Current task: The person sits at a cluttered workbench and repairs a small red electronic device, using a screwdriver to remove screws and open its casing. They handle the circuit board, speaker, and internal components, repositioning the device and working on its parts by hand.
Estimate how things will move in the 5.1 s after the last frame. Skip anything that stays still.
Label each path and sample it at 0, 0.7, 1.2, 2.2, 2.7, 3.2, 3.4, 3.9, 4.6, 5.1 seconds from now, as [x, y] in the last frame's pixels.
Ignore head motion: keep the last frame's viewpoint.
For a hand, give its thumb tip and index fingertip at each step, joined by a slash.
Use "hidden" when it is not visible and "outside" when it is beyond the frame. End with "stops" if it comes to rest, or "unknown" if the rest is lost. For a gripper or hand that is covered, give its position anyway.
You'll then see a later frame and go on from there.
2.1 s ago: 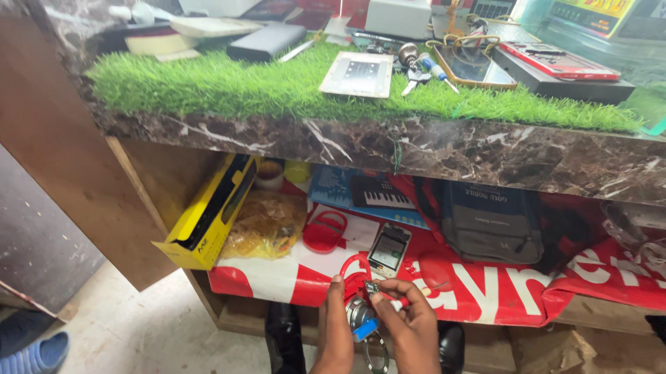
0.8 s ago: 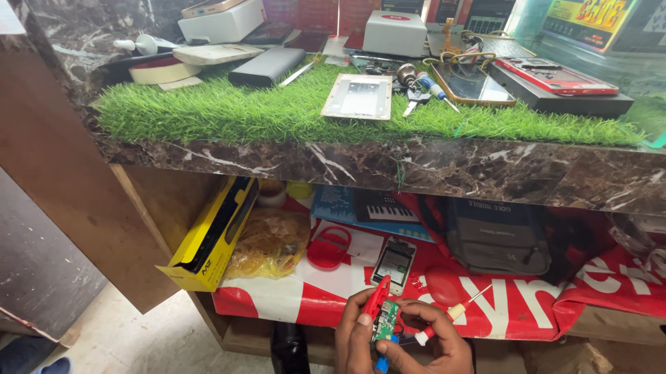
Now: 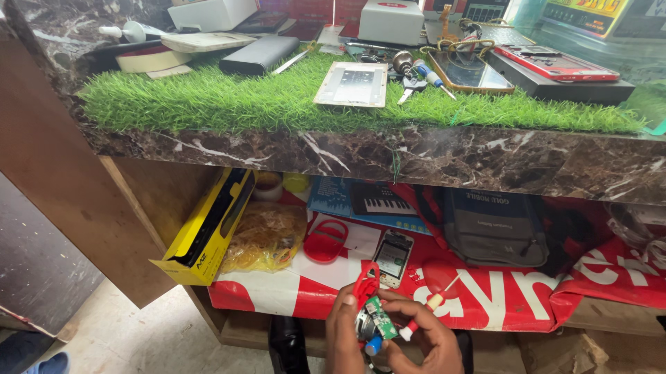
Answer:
red speaker casing with driver and blue battery: [365, 302] [362, 310] [364, 312] [373, 305] [374, 307] [375, 306] [375, 306] [374, 307] [378, 309] [383, 325]
small green circuit board: [380, 317] [377, 328] [380, 315] [389, 305] [387, 307] [387, 307] [387, 307] [388, 307] [390, 309] [398, 317]
red and cream screwdriver: [425, 313] [416, 310] [429, 307] [438, 308] [439, 309] [438, 309] [438, 309] [436, 310] [441, 312] [444, 310]
left hand: [348, 299]/[370, 285] [335, 288]/[361, 290] [342, 290]/[367, 291] [362, 304]/[378, 286] [367, 306]/[378, 287] [370, 306]/[378, 285] [371, 306]/[379, 285] [372, 307]/[378, 286] [371, 312]/[382, 290] [381, 320]/[386, 308]
right hand: [387, 347]/[383, 307] [388, 350]/[378, 321] [383, 337]/[389, 307] [392, 325]/[400, 301] [390, 329]/[401, 303] [390, 327]/[399, 304] [391, 327]/[399, 305] [390, 328]/[398, 306] [388, 330]/[401, 306] [383, 328]/[404, 312]

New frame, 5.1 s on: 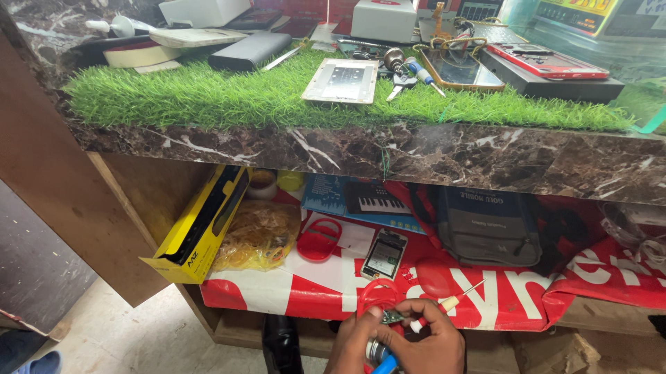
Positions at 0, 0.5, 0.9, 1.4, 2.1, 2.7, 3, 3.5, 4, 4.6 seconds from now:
small green circuit board: [392, 317] [387, 318] [377, 307] [379, 310] [378, 310] [378, 311] [382, 311] [380, 311] [382, 313] [385, 313]
left hand: [375, 320]/[380, 307] [369, 314]/[383, 319] [356, 302]/[384, 304] [355, 301]/[378, 306] [351, 307]/[384, 304] [350, 309]/[376, 306] [370, 315]/[385, 315] [386, 344]/[377, 306] [381, 340]/[380, 316] [386, 323]/[387, 304]
right hand: [377, 327]/[398, 311] [370, 330]/[395, 305] [410, 305]/[404, 294] [404, 307]/[396, 300] stops

